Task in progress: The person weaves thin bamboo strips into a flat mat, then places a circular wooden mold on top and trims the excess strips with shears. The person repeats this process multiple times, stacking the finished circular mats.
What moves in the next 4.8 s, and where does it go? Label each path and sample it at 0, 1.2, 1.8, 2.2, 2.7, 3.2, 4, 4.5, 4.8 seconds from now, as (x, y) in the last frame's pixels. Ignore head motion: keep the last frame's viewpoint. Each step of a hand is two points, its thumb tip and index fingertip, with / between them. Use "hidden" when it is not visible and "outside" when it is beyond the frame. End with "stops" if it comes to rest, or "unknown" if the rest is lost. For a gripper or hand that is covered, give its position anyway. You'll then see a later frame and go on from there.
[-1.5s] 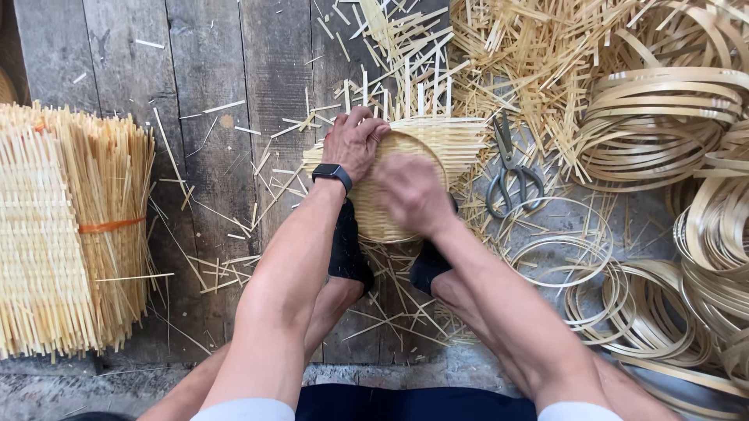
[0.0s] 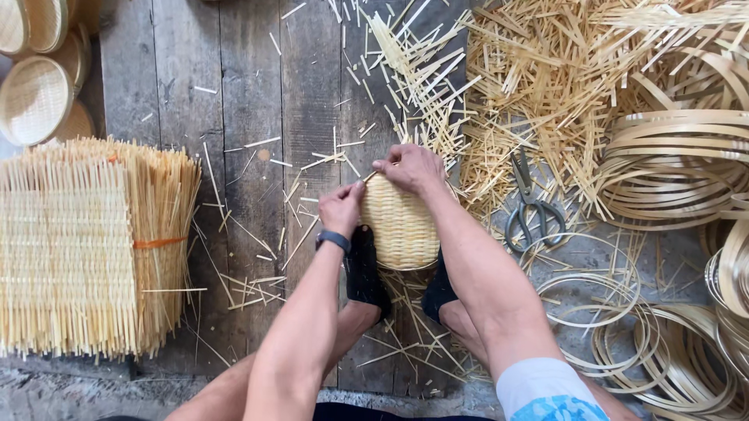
large metal shears: (530, 207) (522, 204) (517, 219) (531, 228) (490, 243) (480, 233) (477, 223) (473, 225) (473, 228)
round wooden mold: hidden (394, 253) (407, 232) (401, 233) (406, 234) (415, 237) (417, 242) (417, 247) (418, 251)
woven bamboo mat: (399, 219) (394, 251) (402, 229) (399, 231) (405, 234) (410, 236) (414, 240) (415, 244) (414, 247)
thin bamboo hoop: (399, 218) (394, 253) (402, 231) (398, 231) (405, 233) (410, 237) (414, 242) (415, 246) (415, 249)
left hand: (360, 187)/(356, 187) (365, 285)/(370, 272) (416, 264)/(388, 211) (407, 263)/(393, 206) (415, 266)/(400, 210) (410, 268)/(418, 213) (429, 265)/(395, 213) (421, 276)/(404, 216) (414, 282)/(413, 219)
right hand: (372, 169)/(388, 172) (523, 249)/(537, 261) (512, 249)/(518, 238) (512, 244)/(499, 246) (476, 263)/(487, 268) (496, 246)/(506, 242) (500, 231)/(507, 229) (496, 237)/(505, 229) (493, 231)/(501, 224)

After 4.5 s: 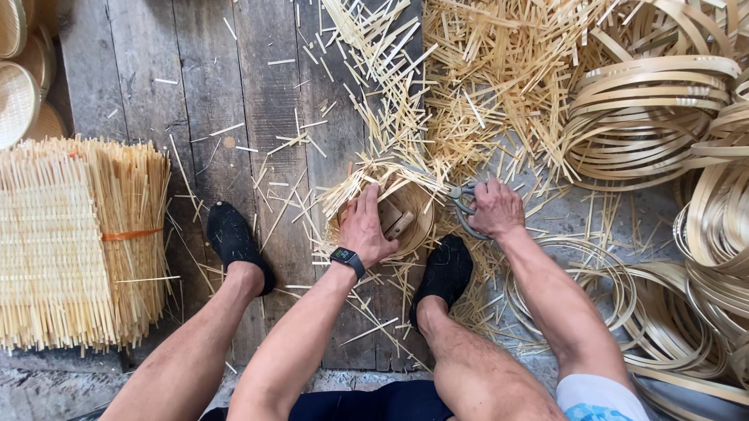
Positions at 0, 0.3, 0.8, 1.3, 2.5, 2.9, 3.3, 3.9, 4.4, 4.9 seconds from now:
large metal shears: (454, 194) (454, 197) (453, 194) (443, 189) (451, 198) (442, 198) (446, 206) (453, 201) (449, 201) (438, 198)
round wooden mold: (389, 215) (389, 219) (388, 219) (386, 214) (375, 213) (378, 219) stops
woven bamboo mat: (386, 213) (386, 216) (385, 216) (385, 216) (373, 215) stops
thin bamboo hoop: (386, 214) (386, 217) (385, 216) (386, 217) (374, 215) stops
left hand: (394, 244)/(372, 184) (388, 250)/(382, 186) (397, 250)/(383, 185) (399, 227)/(352, 197) (382, 231)/(349, 189) (375, 247)/(373, 193) (379, 247)/(375, 192) (388, 243)/(358, 185) (380, 248)/(370, 186) (366, 257)/(390, 199)
right hand: (475, 203)/(484, 194) (472, 198)/(479, 190) (462, 191)/(473, 186) (459, 204)/(471, 183) (464, 214)/(485, 192) (462, 202)/(469, 194) (454, 201)/(465, 194) (466, 197)/(475, 190) (458, 193)/(468, 184) (447, 191)/(461, 188)

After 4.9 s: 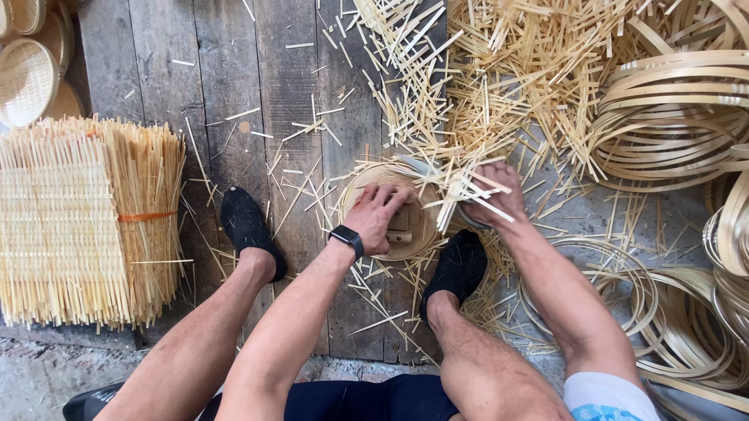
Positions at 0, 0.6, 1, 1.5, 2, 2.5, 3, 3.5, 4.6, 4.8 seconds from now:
large metal shears: (456, 192) (542, 202) (546, 123) (493, 179) (471, 142) (510, 151) (509, 166) stops
round wooden mold: (392, 213) (394, 215) (395, 214) (396, 217) (394, 218) (393, 215) (402, 221) (402, 222) (413, 197) (418, 197)
woven bamboo mat: (390, 212) (392, 211) (399, 209) (398, 215) (398, 218) (396, 211) (406, 215) (403, 219) (401, 184) (406, 186)
thin bamboo hoop: (390, 212) (392, 211) (399, 209) (398, 215) (398, 218) (396, 211) (406, 215) (403, 219) (403, 185) (407, 187)
bunch of bamboo offcuts: (462, 136) (462, 136) (517, 68) (458, 90) (428, 69) (509, 14) stops
left hand: (381, 249)/(408, 192) (387, 247)/(406, 191) (398, 249)/(405, 189) (399, 245)/(400, 189) (397, 243)/(402, 191) (382, 169)/(374, 162) (410, 171)/(405, 166) (360, 209)/(356, 206) (371, 217)/(368, 192) (391, 201)/(393, 179)
right hand: (467, 185)/(481, 183) (533, 219)/(549, 218) (538, 143)/(573, 130) (480, 199)/(496, 210) (468, 156)/(480, 157) (492, 187)/(514, 171) (442, 205)/(446, 204) (444, 222)/(444, 220) (423, 226)/(451, 184) (414, 213)/(432, 189)

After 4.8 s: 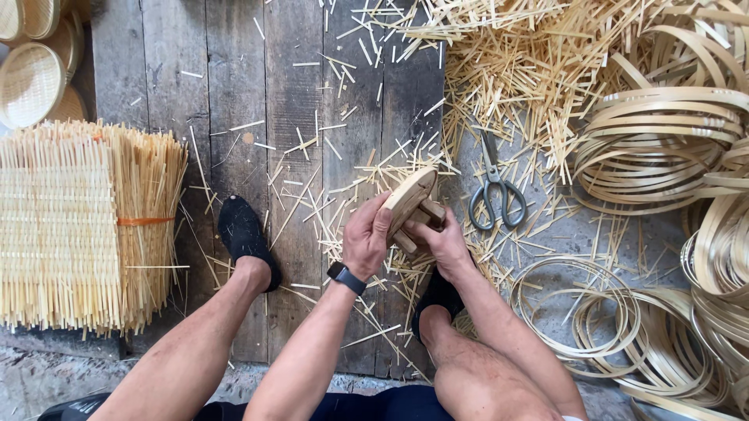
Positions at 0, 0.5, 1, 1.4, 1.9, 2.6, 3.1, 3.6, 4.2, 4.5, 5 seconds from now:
round wooden mold: (412, 209) (421, 230) (453, 237) (401, 210) (386, 194) (387, 194) (387, 194) hidden hidden hidden hidden
woven bamboo mat: (404, 196) (357, 207) (326, 26) outside outside outside hidden hidden hidden hidden hidden
thin bamboo hoop: (405, 198) (357, 207) (326, 26) outside outside outside hidden hidden hidden hidden hidden
woven bamboo mat: hidden hidden hidden hidden (46, 227) (114, 212) outside (386, 203) (382, 201) (387, 190) (390, 188)
stack of woven bamboo mats: (82, 225) (82, 225) (82, 225) (82, 225) (72, 223) (93, 226) (137, 218) stops
left hand: (388, 210)/(390, 191) (315, 185)/(321, 184) (302, 118)/(296, 112) (371, 200)/(368, 198) (144, 217)/(65, 214) (176, 238)/(164, 228) outside (387, 277)/(392, 250) (369, 258)/(388, 215) (367, 244)/(393, 215) (378, 255)/(399, 216)
right hand: (408, 224)/(425, 203) (442, 239)/(429, 226) (474, 248)/(463, 238) (460, 208)/(427, 195) (431, 221)/(423, 227) (440, 232)/(434, 235) (447, 225)/(437, 226) (440, 211)/(441, 202) (436, 214)/(437, 205) (439, 209)/(441, 201) (541, 291)/(561, 287)

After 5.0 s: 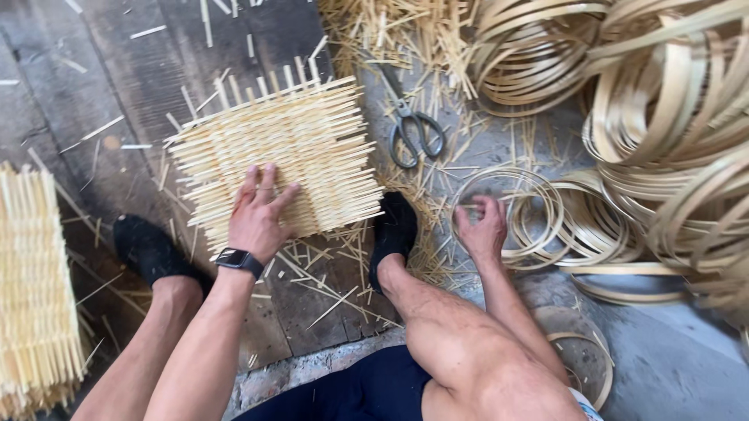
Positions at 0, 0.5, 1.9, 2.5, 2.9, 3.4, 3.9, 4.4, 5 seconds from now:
thin bamboo hoop: (506, 213) (510, 201) (310, 231) (234, 177) (286, 221) (268, 182) (275, 171) (277, 171) (282, 171)
left hand: (293, 234)/(298, 186) (297, 228)/(287, 172) (185, 180)/(203, 202) (151, 185)/(170, 198) (175, 183)/(197, 202) (182, 185)/(195, 187) (226, 186)/(214, 175) (229, 184)/(222, 179) (235, 188)/(229, 180)
right hand: (457, 211)/(472, 201) (478, 231)/(476, 223) (389, 139)/(393, 187) (356, 168)/(348, 213) (365, 128)/(346, 159) (341, 153)/(341, 147) (332, 152)/(333, 141) (333, 153)/(334, 143) (339, 151)/(342, 142)

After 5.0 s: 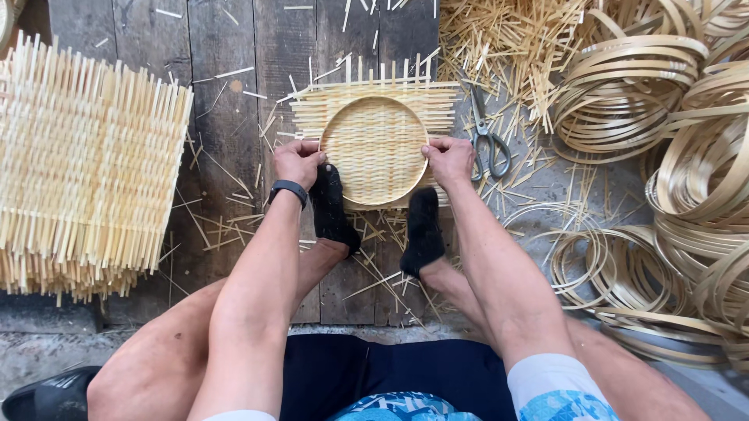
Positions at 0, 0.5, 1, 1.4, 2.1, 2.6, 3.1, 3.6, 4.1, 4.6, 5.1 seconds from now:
large metal shears: (483, 136) (483, 136) (483, 136) (483, 136) (483, 136) (483, 136) (483, 136) (483, 136) (483, 136) (483, 136) (465, 153)
woven bamboo mat: (374, 140) (379, 143) (381, 128) (380, 143) (375, 154) (371, 156) (371, 158) (397, 163) (387, 158) stops
thin bamboo hoop: (373, 151) (380, 153) (380, 138) (380, 143) (374, 155) (370, 156) (371, 158) (392, 166) (387, 162) stops
left hand: (323, 156)/(320, 147) (341, 118)/(330, 103) (366, 89)/(367, 85) (371, 91)/(367, 99) (369, 99)/(361, 110) (326, 124)/(324, 130) (371, 124)/(352, 96) (375, 206)/(392, 197) (322, 136)/(326, 125) (376, 157)/(352, 134) (386, 188)/(385, 131)
right hand: (425, 149)/(429, 142) (359, 202)/(366, 130) (357, 182)/(355, 136) (392, 93)/(390, 94) (401, 93)/(397, 118) (339, 100)/(361, 108) (482, 90)/(487, 101) (464, 170)/(467, 155) (381, 192)/(366, 132) (391, 165)/(407, 125) (459, 187)/(469, 177)

